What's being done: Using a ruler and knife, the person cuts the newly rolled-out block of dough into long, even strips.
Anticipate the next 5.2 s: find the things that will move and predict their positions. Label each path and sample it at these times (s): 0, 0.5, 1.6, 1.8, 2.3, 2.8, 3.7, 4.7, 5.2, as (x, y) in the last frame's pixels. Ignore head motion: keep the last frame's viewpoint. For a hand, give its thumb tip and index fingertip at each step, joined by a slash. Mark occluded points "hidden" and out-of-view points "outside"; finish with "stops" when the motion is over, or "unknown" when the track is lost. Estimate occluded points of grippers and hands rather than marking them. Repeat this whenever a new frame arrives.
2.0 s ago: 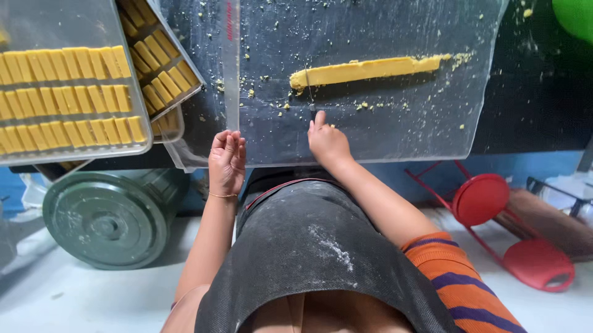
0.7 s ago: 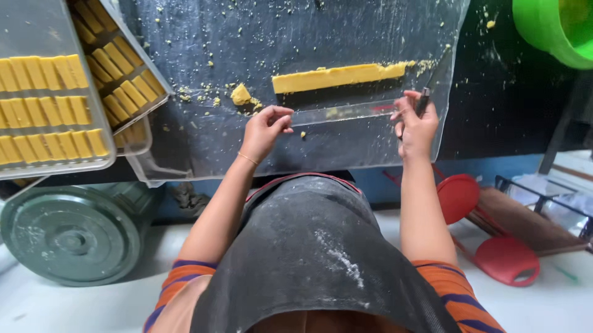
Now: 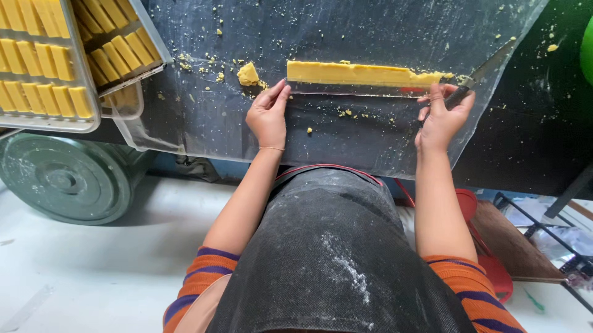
black-handled knife: (469, 82) (469, 81) (465, 79) (464, 80) (461, 80) (458, 82) (428, 50) (335, 79) (335, 72)
left hand: (288, 88)/(279, 80) (290, 86)/(281, 78) (291, 85)/(283, 78) (291, 84)/(283, 77) (291, 83)/(284, 79) (295, 82)/(283, 76) stops
right hand: (436, 82)/(450, 88) (438, 82)/(450, 84) (435, 81)/(449, 83) (435, 81)/(447, 83) (433, 82)/(445, 84) (431, 84)/(443, 85) (440, 69)/(462, 52) (336, 74)/(341, 69) (335, 64)/(342, 59)

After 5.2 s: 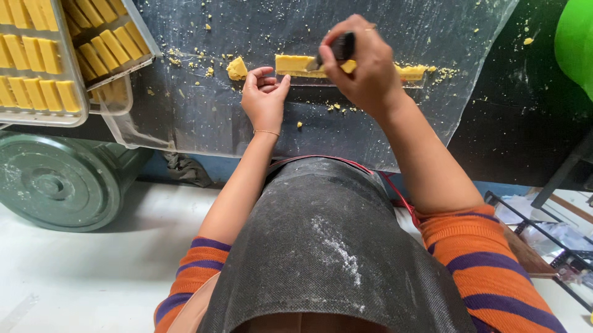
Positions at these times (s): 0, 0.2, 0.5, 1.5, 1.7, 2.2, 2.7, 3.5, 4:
black-handled knife: (324, 57) (343, 60) (352, 62) (378, 63) (380, 65) (379, 66) (381, 66) (416, 68) (413, 68)
right hand: (324, 49)/(330, 44) (346, 47)/(353, 45) (356, 50)/(362, 49) (386, 50)/(389, 50) (387, 54)/(390, 54) (387, 55)/(390, 54) (390, 54)/(393, 54) (430, 57)/(430, 57) (427, 57)/(427, 56)

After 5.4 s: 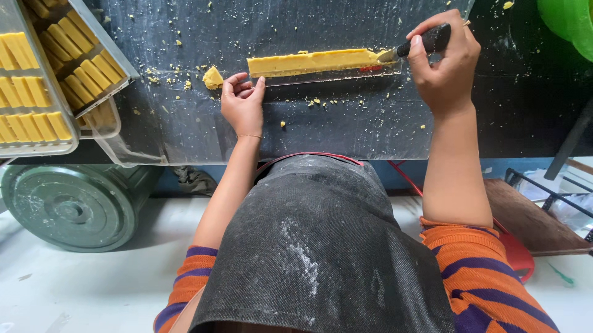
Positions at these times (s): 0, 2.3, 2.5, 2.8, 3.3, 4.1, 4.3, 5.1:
clear plastic ruler: (326, 75) (262, 31) (262, 31) (261, 31) (257, 33) (255, 35) stops
black-handled knife: (404, 50) outside outside outside outside (239, 66) (236, 70) outside
left hand: (262, 78)/(246, 76) (265, 84)/(270, 87) (265, 83)/(270, 87) (262, 80)/(269, 86) (262, 79)/(269, 86) (260, 79)/(268, 88) (261, 79)/(269, 87) (260, 86)/(264, 86)
right hand: (417, 37)/(415, 36) outside unknown

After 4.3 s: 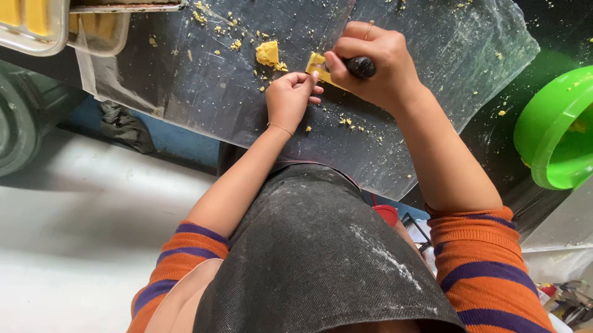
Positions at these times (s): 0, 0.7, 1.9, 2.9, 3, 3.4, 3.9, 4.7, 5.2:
clear plastic ruler: (334, 28) (344, 28) (370, 106) (371, 97) (370, 97) stops
black-handled knife: (337, 67) (398, 12) (431, 148) (436, 129) stops
left hand: (316, 73)/(317, 84) (322, 83)/(324, 85) (305, 81)/(303, 81) (307, 70)/(308, 59) (308, 70)/(308, 59) (308, 70)/(307, 60) (307, 70)/(307, 59) (334, 101)/(356, 95) (348, 115)/(369, 98)
right hand: (328, 53)/(344, 66) (400, 25)/(399, 10) (427, 127)/(441, 126) (424, 118)/(435, 117) stops

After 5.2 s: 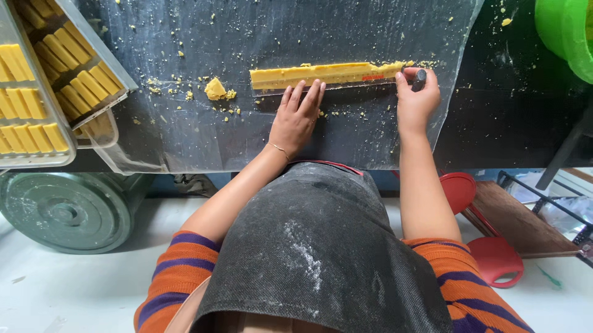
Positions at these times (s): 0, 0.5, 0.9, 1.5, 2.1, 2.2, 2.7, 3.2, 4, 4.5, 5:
black-handled knife: (417, 80) (379, 52) (288, 67) (289, 88) (287, 86) (288, 86) (312, 83) (345, 79) (392, 74) (401, 70) (426, 64)
left hand: (317, 108)/(325, 86) (324, 113)/(323, 84) (326, 115)/(325, 89) (322, 121)/(322, 98) (320, 121)/(325, 97) (320, 122)/(325, 97) (318, 124)/(327, 90) stops
right hand: (400, 75)/(408, 71) (418, 46)/(408, 45) (315, 85)/(308, 63) (311, 93)/(302, 89) (311, 88)/(297, 84) (312, 89)/(298, 84) (334, 86)/(323, 83) (368, 83)/(361, 83) (422, 76)/(407, 71) (428, 71)/(413, 67) (459, 69)/(442, 58)

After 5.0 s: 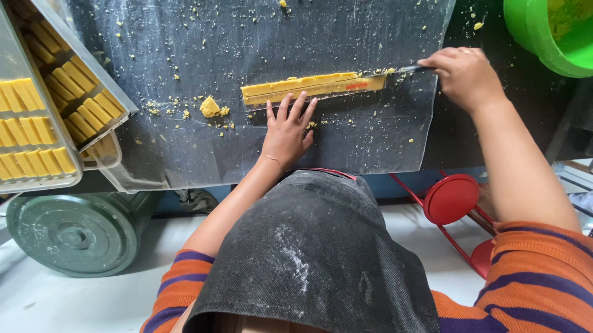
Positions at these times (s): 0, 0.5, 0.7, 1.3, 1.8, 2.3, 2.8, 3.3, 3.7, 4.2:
clear plastic ruler: (315, 93) (313, 93) (314, 91) (324, 32) (319, 39) stops
black-handled knife: (408, 69) (402, 81) (406, 83) (422, 46) (303, 144) (281, 137) (281, 138) (281, 138) (301, 136) (302, 131)
left hand: (312, 133)/(315, 100) (242, 109)/(238, 114) (243, 105)/(240, 114) (224, 113)/(225, 112) (260, 131)/(255, 109) stops
right hand: (440, 72)/(423, 63) (387, 81)/(390, 84) (386, 83)/(390, 85) (400, 44)/(404, 49) (299, 150)/(303, 136) (281, 154)/(285, 136) (280, 153)/(285, 139) (282, 154)/(288, 141) (301, 151)/(306, 139) (301, 147)/(306, 134)

